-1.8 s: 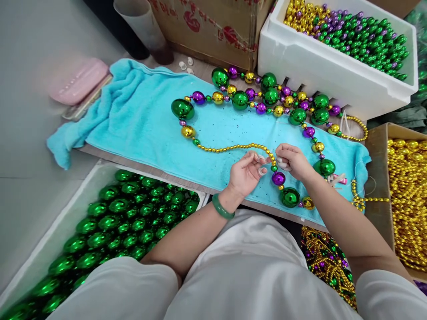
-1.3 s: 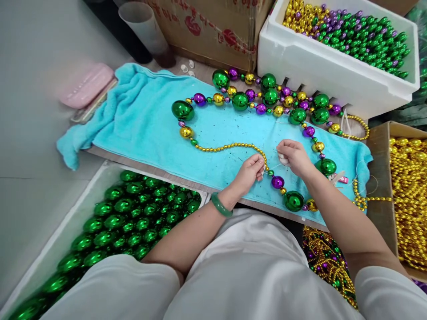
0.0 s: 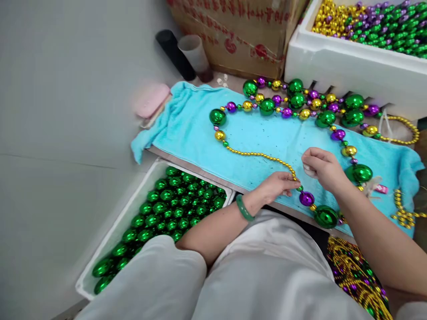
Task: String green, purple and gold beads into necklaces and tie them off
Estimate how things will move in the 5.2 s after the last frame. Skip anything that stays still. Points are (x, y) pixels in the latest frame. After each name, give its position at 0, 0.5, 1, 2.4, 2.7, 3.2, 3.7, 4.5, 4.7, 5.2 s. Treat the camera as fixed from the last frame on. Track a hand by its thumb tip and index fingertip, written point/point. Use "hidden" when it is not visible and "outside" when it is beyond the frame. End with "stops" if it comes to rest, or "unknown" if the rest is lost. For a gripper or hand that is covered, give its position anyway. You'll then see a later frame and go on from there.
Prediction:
green, purple and gold bead necklace: (280, 161) (285, 157) (287, 159) (287, 148) (285, 147) (284, 145) (286, 145) (284, 144) stops
left hand: (305, 185)/(297, 184) (300, 179)/(295, 183) (304, 178)/(296, 184) (291, 171)/(290, 178) (287, 175)/(286, 180) (285, 175)/(287, 180) (281, 175)/(283, 178) (289, 162)/(294, 165) (290, 162)/(294, 167) (296, 164)/(293, 174)
right hand: (298, 158)/(306, 163) (304, 157)/(311, 162) (303, 163)/(305, 170) (302, 169)/(303, 172) (306, 172)/(309, 176) (301, 159)/(313, 166) (304, 157)/(310, 164) (302, 164)/(300, 166) (299, 173)/(298, 175) (297, 161)/(295, 162)

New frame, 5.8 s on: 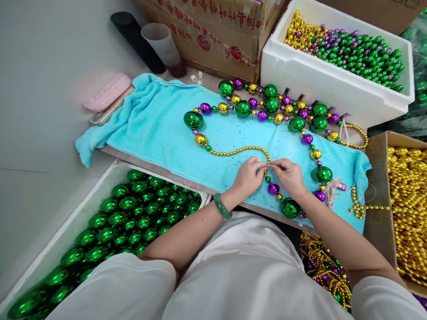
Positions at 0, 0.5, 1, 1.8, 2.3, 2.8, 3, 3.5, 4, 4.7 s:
left hand: (266, 168)/(269, 169) (262, 166)/(265, 166) (264, 170)/(265, 171) (264, 170)/(268, 164) (263, 170)/(264, 168) (240, 174)/(239, 181) (253, 166)/(248, 175) (264, 159)/(257, 167) (273, 165)/(275, 152) (272, 161)/(272, 163)
right hand: (271, 166)/(268, 166) (273, 170)/(270, 171) (270, 166)/(267, 166) (271, 171)/(268, 173) (276, 169)/(272, 168) (304, 169)/(301, 171) (297, 155)/(299, 161) (282, 163)/(288, 166) (280, 152)/(283, 155) (272, 167)/(274, 169)

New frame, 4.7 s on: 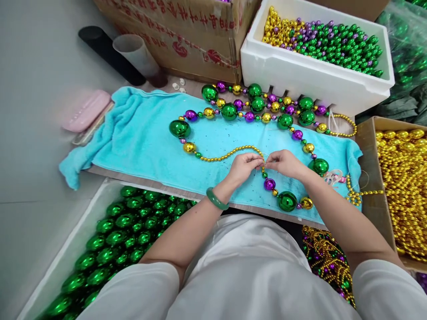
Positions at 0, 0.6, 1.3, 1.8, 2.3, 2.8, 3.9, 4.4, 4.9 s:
green, purple and gold bead necklace: (250, 147) (251, 148) (252, 148) (252, 146) (251, 148) (252, 148) (258, 147) hidden (268, 171)
left hand: (264, 161)/(264, 163) (262, 164)/(268, 154) (258, 166)/(260, 168) (252, 153)/(256, 157) (261, 160)/(265, 165) (260, 152)/(265, 156) (257, 150)/(262, 145) unknown
right hand: (265, 167)/(267, 169) (268, 160)/(264, 158) (277, 164)/(278, 163) (279, 156)/(281, 156) (275, 160)/(280, 159) (273, 161)/(274, 159) (261, 96)/(270, 112) unknown

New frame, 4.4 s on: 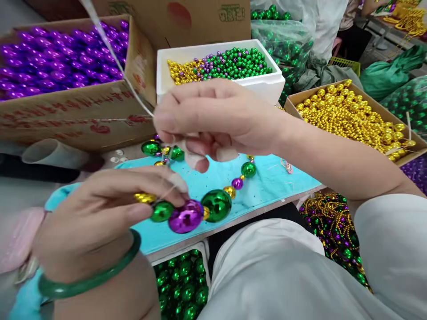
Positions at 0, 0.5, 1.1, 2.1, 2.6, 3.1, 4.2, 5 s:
green, purple and gold bead necklace: (187, 209) (226, 184) (241, 175) (237, 180) (239, 176) (238, 181) (244, 184) (248, 185)
small thread scissors: (288, 166) (288, 157) (299, 160) (266, 168) (288, 153) (279, 176) (270, 179) (294, 173)
right hand: (156, 115)/(178, 134) (286, 155)/(291, 158) (304, 164)/(302, 166) (271, 169)/(275, 174) (297, 140)/(292, 146) (276, 172)/(269, 174) (264, 183)/(263, 181) (288, 181)/(292, 185)

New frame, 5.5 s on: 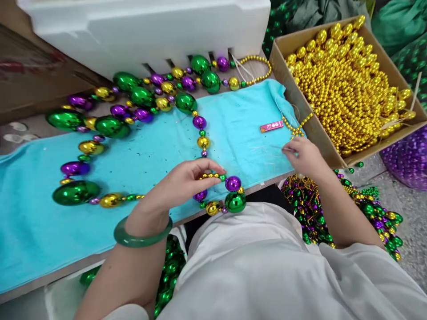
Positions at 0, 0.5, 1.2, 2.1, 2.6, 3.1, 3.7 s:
green, purple and gold bead necklace: (207, 174) (195, 174) (198, 173) (201, 171) (200, 171) (201, 171) (197, 175)
small thread scissors: (292, 153) (264, 153) stops
pink lighter: (272, 126) (266, 126) (219, 160) (220, 163) (217, 165) (218, 166) (232, 142)
left hand: (222, 181)/(224, 174) (211, 179)/(213, 162) (215, 177)/(212, 144) (212, 181)/(208, 156) (213, 180)/(206, 158) (213, 181)/(206, 158) (208, 184)/(201, 159)
right hand: (282, 153)/(281, 155) (269, 129)/(266, 125) (217, 179)/(220, 172) (215, 155)/(227, 166) (214, 159)/(225, 169) (214, 160)/(224, 170) (229, 140)/(232, 140)

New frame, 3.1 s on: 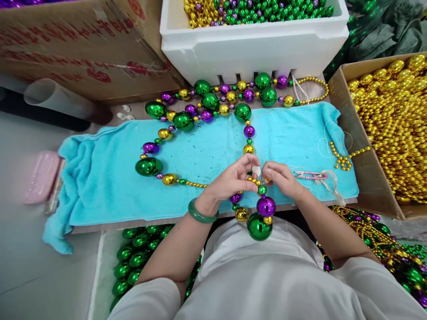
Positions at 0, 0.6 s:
pink lighter: (268, 179) (283, 157)
right hand: (264, 171)/(266, 181) (279, 154)/(279, 153)

